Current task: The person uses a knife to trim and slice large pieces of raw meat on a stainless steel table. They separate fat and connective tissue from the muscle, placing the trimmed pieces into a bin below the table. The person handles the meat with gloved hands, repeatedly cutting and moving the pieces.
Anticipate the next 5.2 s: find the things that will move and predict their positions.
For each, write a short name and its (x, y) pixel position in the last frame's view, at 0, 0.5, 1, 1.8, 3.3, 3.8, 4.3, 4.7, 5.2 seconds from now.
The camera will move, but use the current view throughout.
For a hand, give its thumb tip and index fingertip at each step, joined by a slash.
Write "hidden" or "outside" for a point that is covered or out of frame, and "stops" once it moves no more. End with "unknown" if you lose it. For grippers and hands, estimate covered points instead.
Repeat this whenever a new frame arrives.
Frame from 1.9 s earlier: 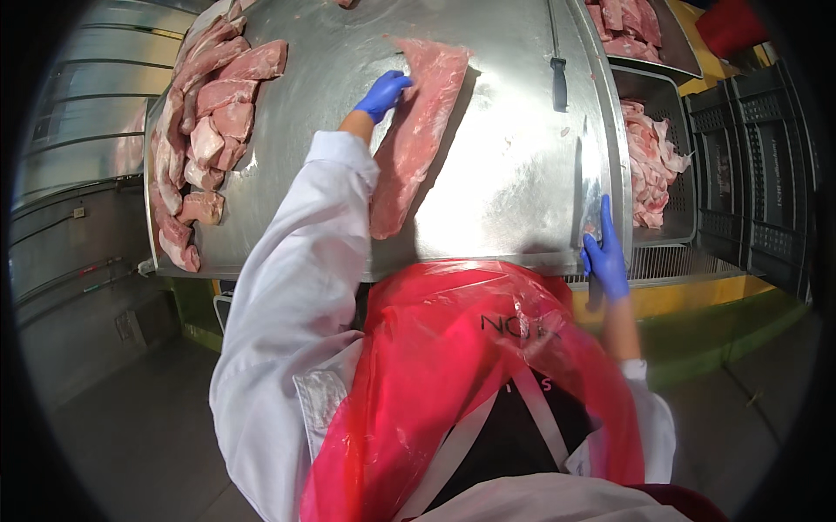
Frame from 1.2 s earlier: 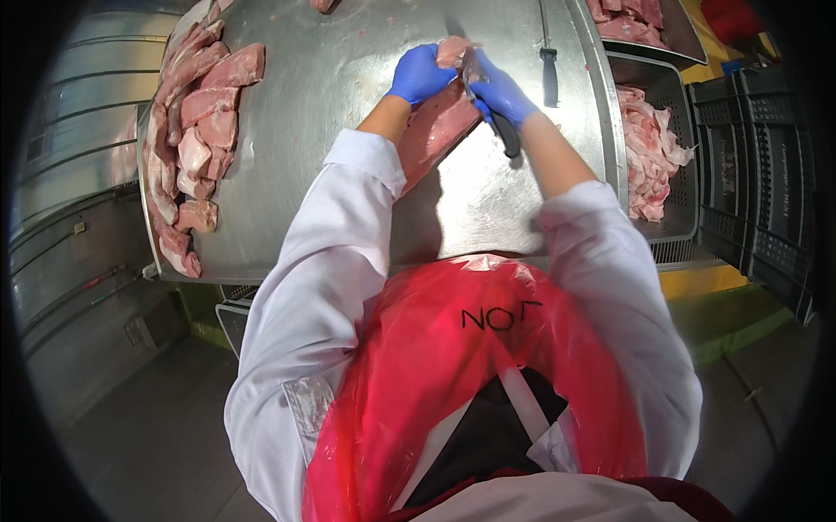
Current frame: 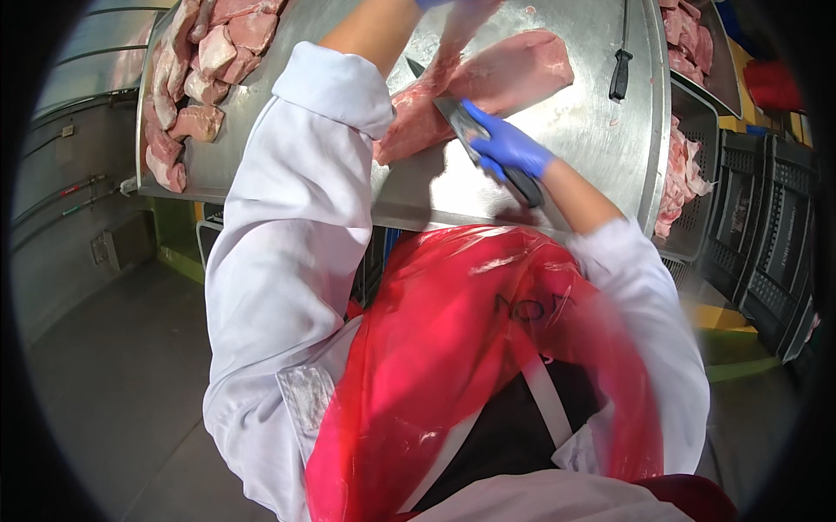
large pork loin: (473, 91) (465, 91) (465, 91) (451, 111) (459, 87) (463, 103) (420, 230) (435, 102) (448, 77)
black-handled butcher knife: (477, 141) (427, 135) (409, 117) (465, 140) (585, 172) (621, 209) (656, 201) (614, 191) (550, 88)
long pink meat strip: (460, 29) (254, 94) (127, 197) hidden hidden hidden hidden hidden hidden
right hand: (473, 142)/(464, 103) (429, 145)/(421, 111) (400, 118)/(394, 88) (465, 154)/(460, 112) (580, 195)/(596, 151) (609, 226)/(638, 194) (638, 228)/(669, 201) (603, 205)/(632, 180) (543, 86)/(572, 58)

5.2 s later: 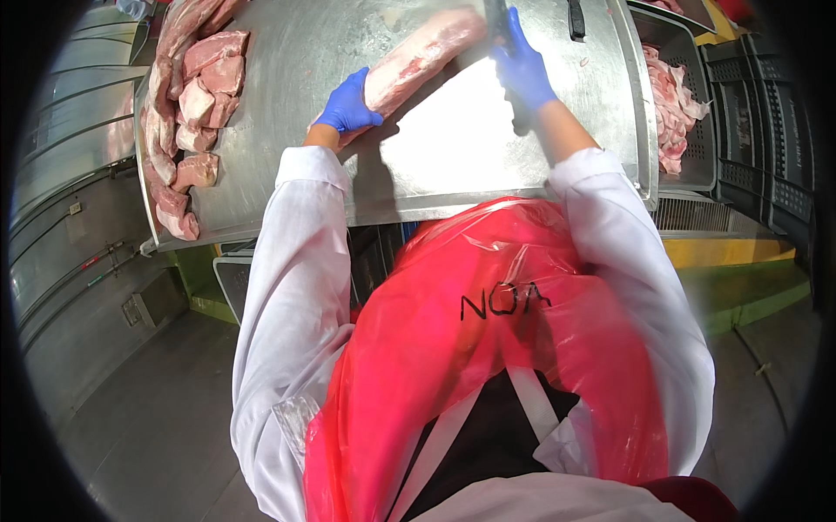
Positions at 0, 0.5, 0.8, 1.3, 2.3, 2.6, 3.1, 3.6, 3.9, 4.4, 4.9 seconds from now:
large pork loin: (408, 68) (409, 73) (407, 75) (391, 93) (390, 79) (390, 71) (379, 87) stops
black-handled butcher knife: (503, 46) (487, 71) (482, 78) (569, 108) (440, 84) (425, 96) (410, 134) (318, 164) (503, 142) (546, 132) (546, 132)
pale fat strip: hidden hidden hidden hidden (397, 49) (382, 56) (334, 100) outside hidden hidden hidden
left hand: (380, 116)/(365, 67) (385, 113)/(371, 67) (385, 115)/(372, 69) (458, 85)/(436, 54) (375, 44)/(381, 40) (360, 16)/(372, 24) (295, 26)/(310, 35) (616, 96)/(610, 55) (445, 164)/(415, 87) (196, 466)/(194, 488) (134, 341)/(120, 363)
right hand: (495, 46)/(513, 11) (475, 64)/(488, 30) (469, 71)/(481, 36) (571, 133)/(582, 93) (434, 87)/(415, 52) (414, 95)/(403, 67) (417, 143)/(400, 111) (390, 186)/(368, 163) (532, 159)/(514, 134) unknown

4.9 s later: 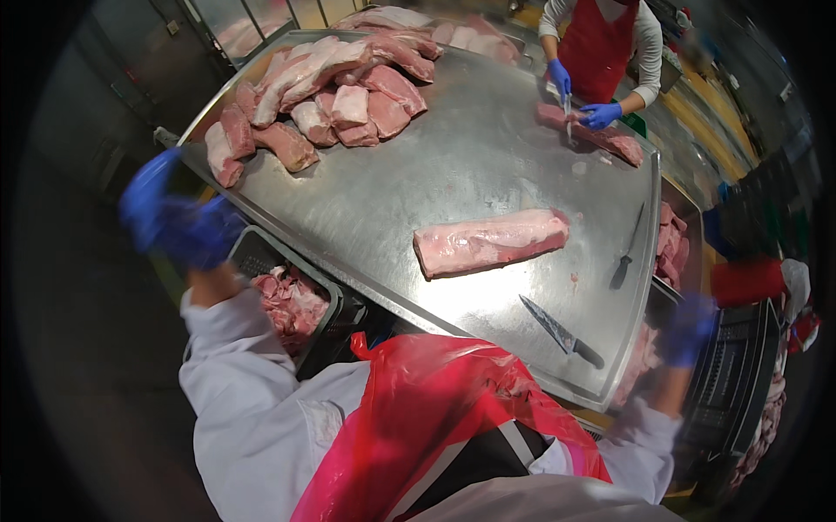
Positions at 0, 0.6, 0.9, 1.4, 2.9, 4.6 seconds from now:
large pork loin: (491, 241) (499, 237) (498, 230) (500, 225) (488, 234) (503, 237)
black-handled butcher knife: (563, 334) (570, 345) (566, 279) (520, 269) (525, 278) (501, 251)
short fat trimming: hidden hidden hidden hidden (467, 239) (702, 329)
left hand: (199, 181)/(158, 168) (449, 265)/(452, 237) (448, 268)/(444, 237) (449, 268)/(439, 230) (467, 247)/(461, 245) (590, 316)/(597, 287)
right hand: (685, 305)/(690, 297) (577, 377)/(581, 361) (562, 290)/(559, 286) (525, 275)/(525, 247) (525, 284)/(539, 254) (499, 293)/(506, 265)

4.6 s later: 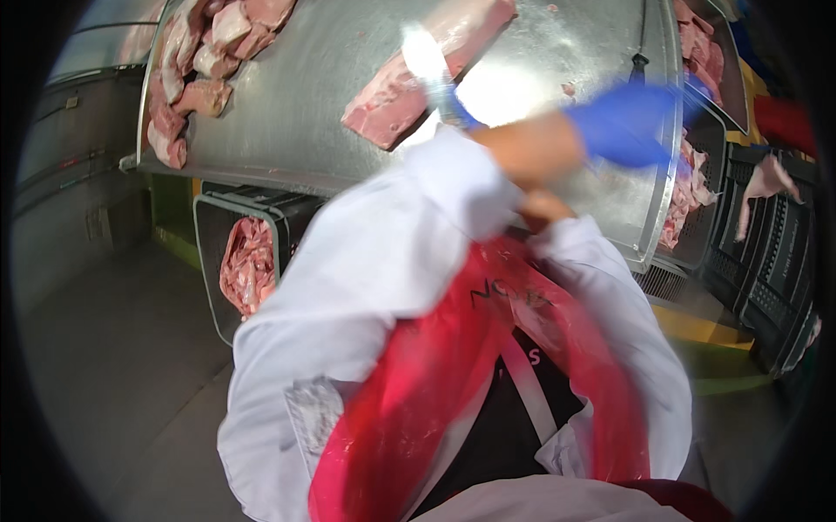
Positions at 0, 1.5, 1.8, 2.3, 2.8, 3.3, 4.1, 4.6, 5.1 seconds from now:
large pork loin: (428, 68) (441, 94) (446, 93) (438, 96) (470, 87) (474, 86) (468, 97) (433, 100) (433, 100)
black-handled butcher knife: (438, 85) (531, 113) (530, 114) (582, 161) (504, 64) (529, 125) (470, 111) (507, 122) (467, 142)
strip of fat and meat: hidden hidden hidden hidden (480, 54) (482, 50) (456, 62) (396, 108) (418, 98)
left hand: (589, 147)/(589, 100) (452, 123)/(436, 67) (454, 124)/(437, 65) (518, 84)/(494, 57) (483, 41)/(470, 44) (484, 30)/(479, 34) (464, 5)/(460, 9) (375, 121)/(366, 81) (418, 82)/(422, 70)
right hand: (454, 139)/(451, 100) (522, 111)/(537, 79) (528, 112)/(544, 72) (580, 178)/(596, 143) (510, 84)/(512, 47) (534, 129)/(525, 92) (479, 121)/(466, 87) (515, 145)/(518, 102) (459, 145)/(456, 106)

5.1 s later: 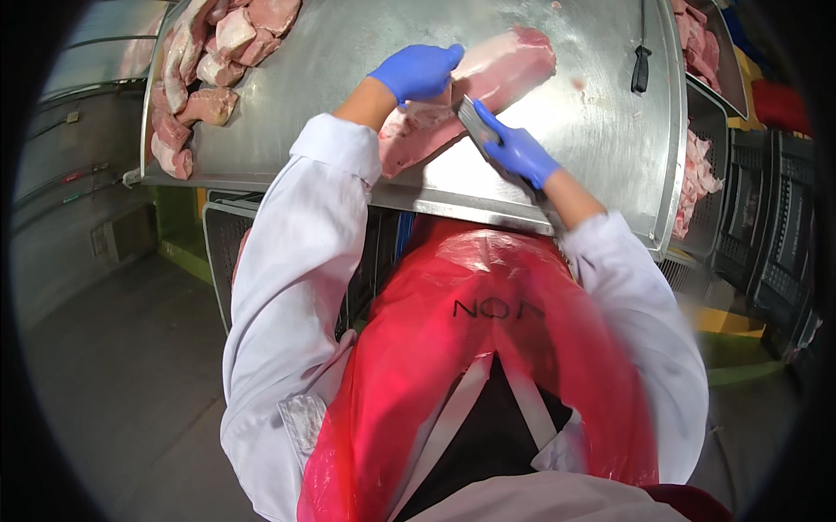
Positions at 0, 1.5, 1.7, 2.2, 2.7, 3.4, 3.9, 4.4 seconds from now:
black-handled butcher knife: (490, 137) (421, 156) (409, 157) (431, 151) (640, 192) (579, 116) (620, 170) (653, 225)
strip of fat and meat: (441, 91) (371, 90) (352, 103) (382, 41) (558, 127) (509, 160) (621, 150) hidden
left hand: (442, 76)/(446, 65) (379, 23)/(381, 25) (347, 11)/(352, 13) unknown
right hand: (482, 139)/(478, 102) (424, 164)/(414, 130) (412, 157)/(396, 116) (456, 180)/(447, 141) (638, 205)/(644, 177) (600, 151)/(596, 127) (625, 189)/(621, 162) (657, 222)/(640, 225)

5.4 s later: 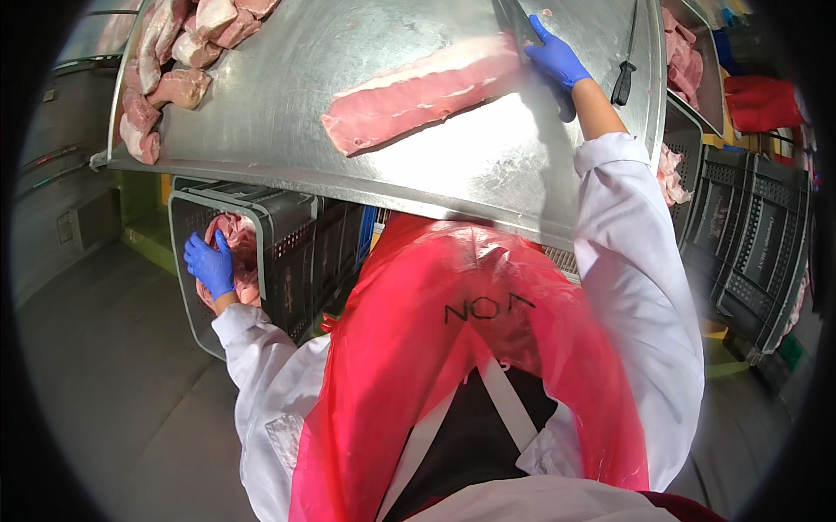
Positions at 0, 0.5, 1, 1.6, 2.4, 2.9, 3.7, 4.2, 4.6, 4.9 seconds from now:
large pork loin: (425, 91) (429, 95) (435, 94) (437, 91) (482, 103) (474, 103) (474, 104) (466, 106) (449, 108) (449, 108)
black-handled butcher knife: (533, 46) (548, 92) (533, 83) (519, 116) (569, 153) (554, 99) (527, 114) (515, 127) (521, 178) (480, 91)
thin fat strip: hidden hidden hidden hidden hidden hidden (489, 55) (461, 59) (399, 70) (431, 79)
left hand: (217, 229)/(203, 229) (373, 101)/(347, 92) (376, 101)/(353, 90) (376, 101)/(353, 91) (512, 71)/(511, 51) (489, 59)/(472, 63) (500, 45)/(487, 47) (478, 26)/(470, 30) (390, 34)/(381, 31) (421, 81)/(427, 64)
right hand: (527, 45)/(533, 16) (544, 98)/(549, 70) (534, 94)/(537, 71) (513, 118)/(524, 89) (560, 171)/(584, 140) (547, 109)/(570, 82) (522, 105)/(511, 69) (509, 119)/(498, 86) (535, 189)/(523, 147) (480, 97)/(481, 65)

